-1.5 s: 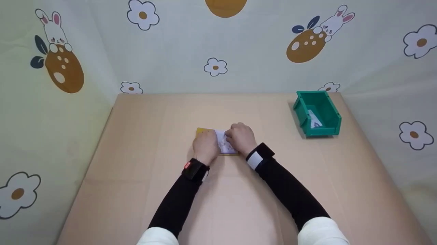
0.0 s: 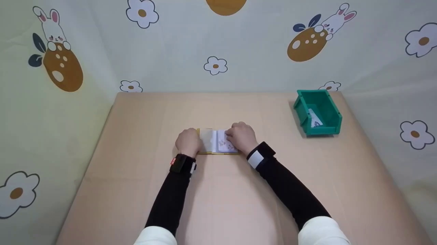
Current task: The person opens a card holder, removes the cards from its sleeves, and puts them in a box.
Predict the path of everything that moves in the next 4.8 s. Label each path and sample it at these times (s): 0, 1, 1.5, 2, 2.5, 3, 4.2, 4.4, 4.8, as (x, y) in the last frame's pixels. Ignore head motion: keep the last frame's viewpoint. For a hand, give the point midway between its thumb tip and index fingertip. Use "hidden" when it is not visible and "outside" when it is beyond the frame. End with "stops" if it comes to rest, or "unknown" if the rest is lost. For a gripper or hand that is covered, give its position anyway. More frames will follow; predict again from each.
left hand: (194, 144) (194, 144) (194, 144) (201, 137) (213, 145) (214, 146) (215, 146) (215, 145) (211, 146)

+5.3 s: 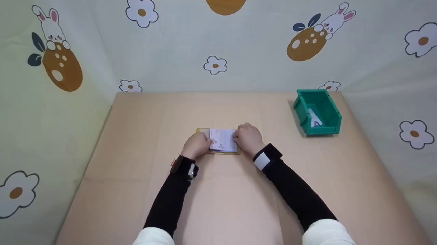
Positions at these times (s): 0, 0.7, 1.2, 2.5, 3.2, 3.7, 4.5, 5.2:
white printed card: (218, 140) (214, 139) (213, 132) (222, 128) (225, 127) (242, 123) (303, 106) (320, 109)
left hand: (206, 145) (201, 145) (202, 138) (210, 135) (211, 135) (194, 140) (194, 147) (195, 147)
right hand: (231, 141) (231, 141) (231, 140) (228, 134) (231, 132) (248, 127) (310, 110) (332, 112)

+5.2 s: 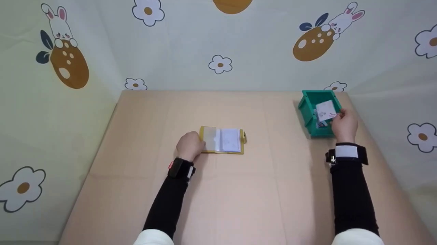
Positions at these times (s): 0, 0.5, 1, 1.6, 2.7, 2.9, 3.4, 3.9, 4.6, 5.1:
white printed card: (326, 110) (320, 119) stops
right hand: (338, 113) (330, 111) (299, 113) (252, 129) (235, 142) (235, 142) (235, 142) (234, 144) (229, 144) (225, 144)

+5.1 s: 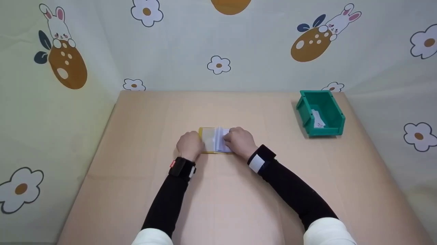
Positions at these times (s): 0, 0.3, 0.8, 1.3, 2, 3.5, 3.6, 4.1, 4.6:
left hand: (195, 146) (195, 144) (214, 147) (215, 148) (212, 147) (196, 150) stops
right hand: (224, 144) (224, 145) (224, 145) (223, 145) (225, 144) (225, 145) (225, 145) (226, 144) (235, 141)

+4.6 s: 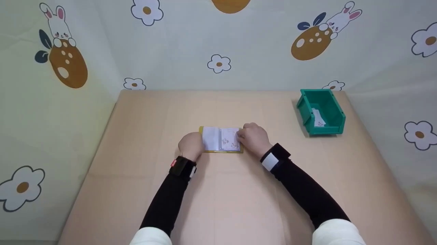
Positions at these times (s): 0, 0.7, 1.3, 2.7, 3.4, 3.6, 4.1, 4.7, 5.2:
white printed card: (230, 139) (230, 139) (230, 139) (229, 139) (230, 139) (230, 139) (228, 139) (223, 138) (220, 137)
left hand: (196, 147) (196, 147) (198, 145) (219, 144) (219, 144) (219, 144) (218, 143) (212, 145) (209, 142)

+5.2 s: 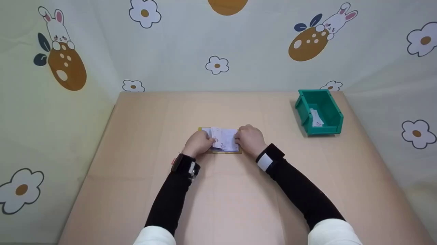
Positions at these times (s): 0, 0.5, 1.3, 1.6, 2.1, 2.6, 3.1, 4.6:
white printed card: (219, 138) (215, 135) (218, 126) (219, 125) (220, 125) (225, 126) (229, 127) (254, 123)
left hand: (208, 143) (205, 141) (207, 134) (207, 133) (208, 133) (214, 134) (218, 135) (196, 145)
right hand: (233, 143) (234, 143) (234, 143) (234, 143) (235, 137) (234, 132) (233, 134) (259, 127)

